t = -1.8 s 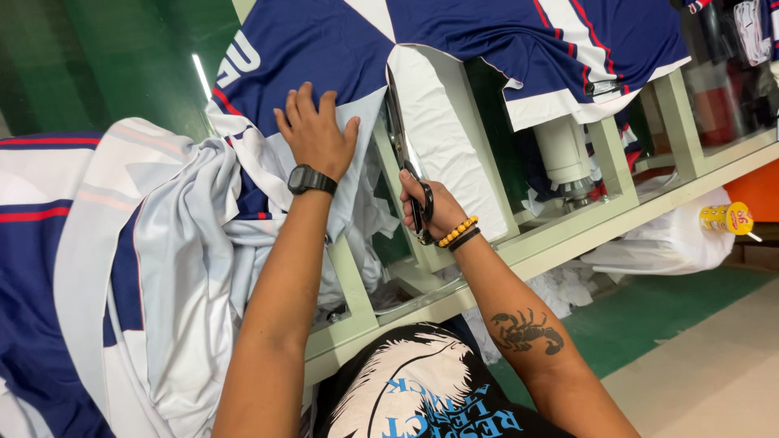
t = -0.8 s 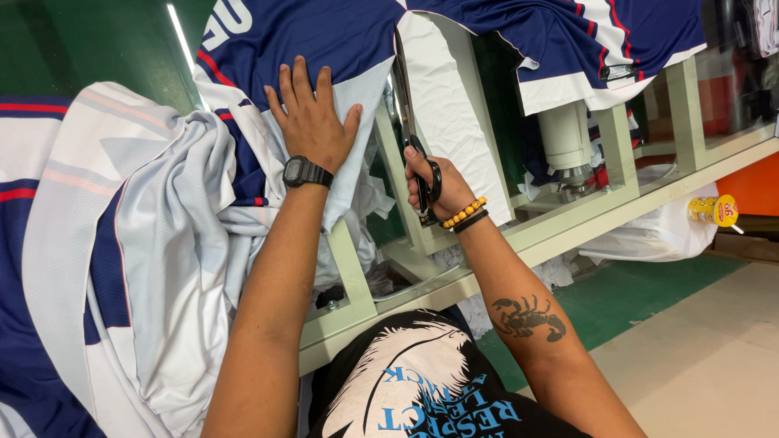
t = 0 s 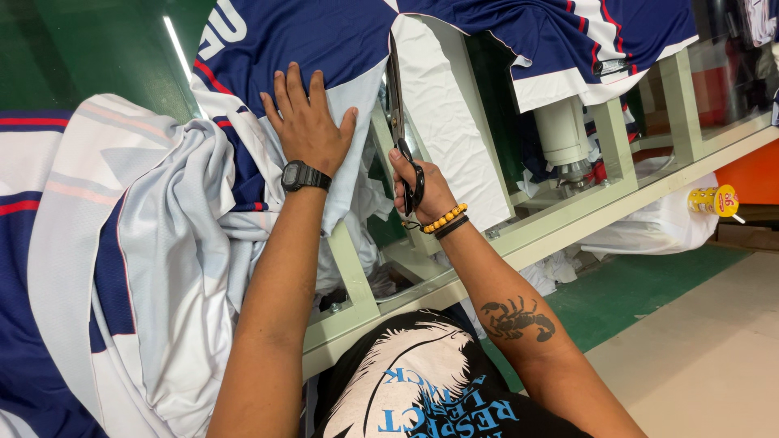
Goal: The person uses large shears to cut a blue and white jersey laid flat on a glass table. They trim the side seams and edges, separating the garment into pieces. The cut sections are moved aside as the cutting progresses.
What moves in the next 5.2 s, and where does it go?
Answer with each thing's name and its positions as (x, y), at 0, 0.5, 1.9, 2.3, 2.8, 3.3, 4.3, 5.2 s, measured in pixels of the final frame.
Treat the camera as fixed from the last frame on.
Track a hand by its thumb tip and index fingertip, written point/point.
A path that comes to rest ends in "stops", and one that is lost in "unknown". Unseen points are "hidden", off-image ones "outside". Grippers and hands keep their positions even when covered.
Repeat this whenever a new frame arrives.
large black shears: (399, 137) (394, 138) (385, 113) (386, 112) (385, 112) (385, 102) (389, 89) (421, 180)
right hand: (391, 147)/(396, 176) (382, 146)/(386, 177) (366, 110)/(370, 147) (365, 110)/(371, 147) (364, 112)/(370, 148) (371, 98)/(368, 139) (376, 85)/(373, 126) (432, 200)/(416, 221)

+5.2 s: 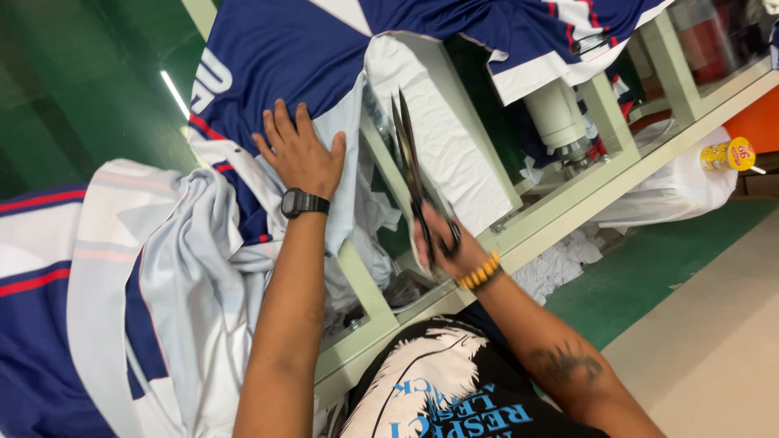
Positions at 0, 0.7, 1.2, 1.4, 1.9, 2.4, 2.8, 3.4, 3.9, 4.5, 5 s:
large black shears: (415, 189) (551, 188) (545, 154) (543, 154) (534, 149) (529, 147) (534, 152) (527, 162) (537, 163) (583, 62) (553, 29)
navy jersey panel with sail logo: (548, 24) (548, 24) (548, 24) (548, 24) (548, 24) (548, 24) (548, 24) (548, 24) (548, 24) (549, 7) (576, 22)
navy jersey fabric with number 05: (278, 79) (278, 79) (278, 79) (278, 79) (278, 79) (278, 79) (278, 79) (278, 79) (278, 79) (298, 169) (352, 212)
white fabric scrap: (441, 136) (467, 187) (486, 239) (491, 240) (492, 238) (493, 238) (493, 252) (492, 249) (479, 292) hidden hidden
left hand: (343, 134)/(299, 100) (468, 232)/(474, 224) (510, 273)/(509, 262) (516, 271)/(516, 261) (515, 270)/(516, 262) (515, 272)/(517, 265) (516, 287)/(517, 279) (514, 286)/(514, 278) (491, 325)/(485, 320) (390, 231)/(371, 225) (418, 169)/(397, 154)
right hand: (428, 206)/(417, 229) (570, 230)/(568, 227) (587, 157)/(587, 149) (579, 158)/(579, 149) (568, 151)/(567, 142) (563, 148)/(564, 137) (573, 150)/(570, 141) (562, 160)/(564, 150) (580, 164)/(573, 148) (593, 90)/(606, 63) (559, 67)/(567, 33)

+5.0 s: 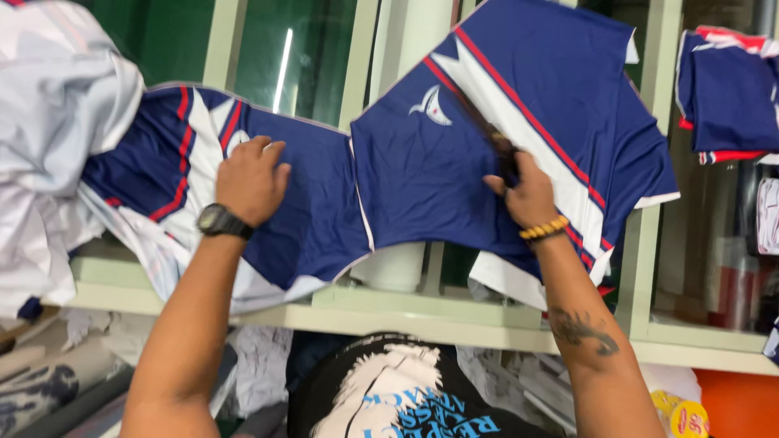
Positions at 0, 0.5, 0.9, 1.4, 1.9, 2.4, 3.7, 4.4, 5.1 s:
large black shears: (497, 140) (480, 0) (471, 206) (418, 253) (373, 263) (359, 225) (352, 221) (352, 220) (352, 193)
navy jersey panel with sail logo: (517, 146) (506, 124) (510, 141) stops
navy jersey fabric with number 05: (268, 189) (240, 111) (244, 149) (243, 160) stops
left hand: (288, 167)/(281, 144) (244, 93)/(195, 61) (287, 231)/(247, 200) (273, 131)/(244, 88) (299, 150)/(269, 104) (315, 155)/(291, 113) stops
right hand: (486, 177)/(509, 152) (473, 47)/(503, 17) (472, 232)/(497, 206) (408, 300)/(417, 292) (367, 289)/(370, 300) (352, 247)/(355, 263) (343, 245)/(345, 261) (342, 243)/(347, 263) (347, 216)/(348, 236)

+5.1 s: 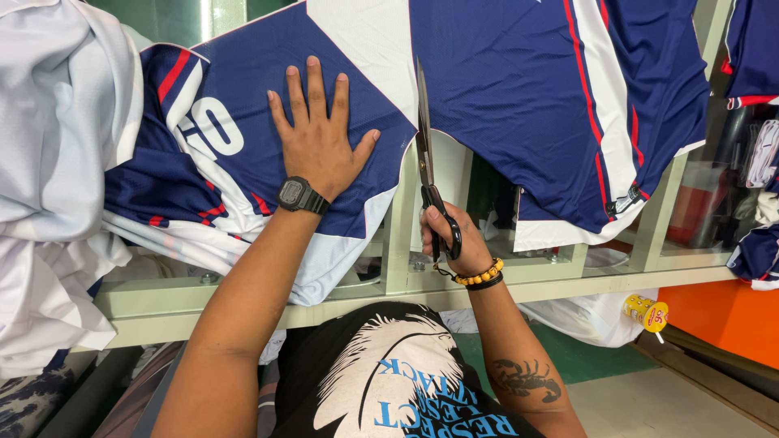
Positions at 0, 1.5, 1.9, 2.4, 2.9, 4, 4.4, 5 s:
large black shears: (427, 176) (424, 151) (423, 132) (425, 121) (424, 118) (422, 93) (423, 77) (422, 76)
right hand: (431, 208)/(423, 224) (424, 180)/(420, 199) (427, 159)/(420, 181) (431, 147)/(421, 170) (426, 145)/(422, 169) (419, 116)/(420, 145) (424, 98)/(420, 131) (418, 98)/(419, 129)

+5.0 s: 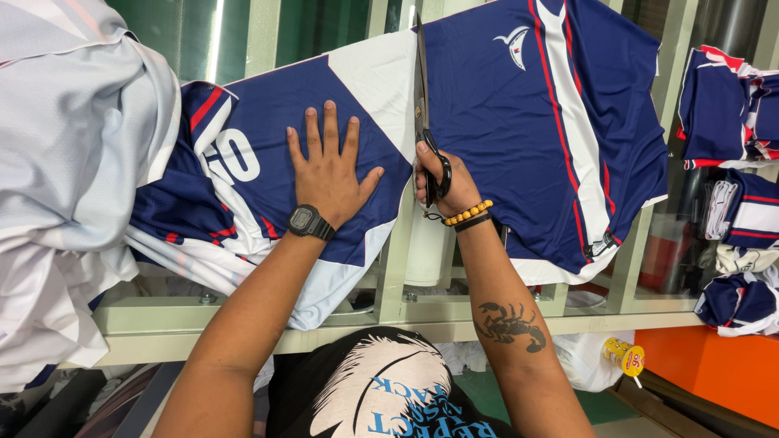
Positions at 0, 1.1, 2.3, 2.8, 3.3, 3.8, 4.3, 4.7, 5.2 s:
large black shears: (425, 124) (479, 97) (485, 81) (525, 159) (479, 232) (461, 220) (458, 220) stops
left hand: (379, 169)/(353, 118) (409, 116)/(368, 75) (406, 116)/(366, 76) (405, 133)/(363, 94) (386, 216)/(350, 189) stops
right hand: (421, 142)/(420, 169) (496, 107)/(495, 132) (507, 86)/(508, 110) (553, 181)/(538, 189) (496, 259)/(498, 262) (479, 246)/(484, 251) (478, 248)/(481, 253) (475, 247)/(481, 252) (471, 251)/(476, 260)

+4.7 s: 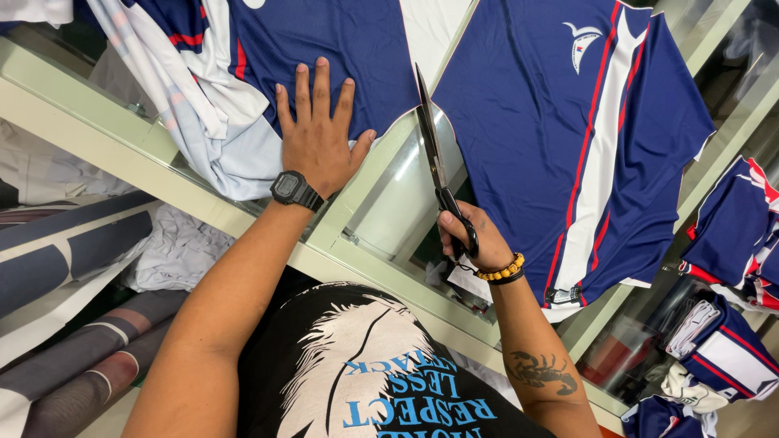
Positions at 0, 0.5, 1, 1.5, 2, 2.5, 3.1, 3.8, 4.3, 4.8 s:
large black shears: (439, 180) (434, 182) (435, 183) (432, 163) (429, 159) (428, 157) (427, 137) (424, 111) (423, 98) (420, 94)
right hand: (443, 213)/(446, 227) (437, 214)/(438, 231) (434, 215)/(438, 231) (437, 192)/(432, 210) (434, 187)/(429, 206) (429, 187)/(432, 206) (429, 162)/(427, 185) (431, 138)/(425, 163) (429, 123)/(424, 150) (423, 115)/(423, 142)

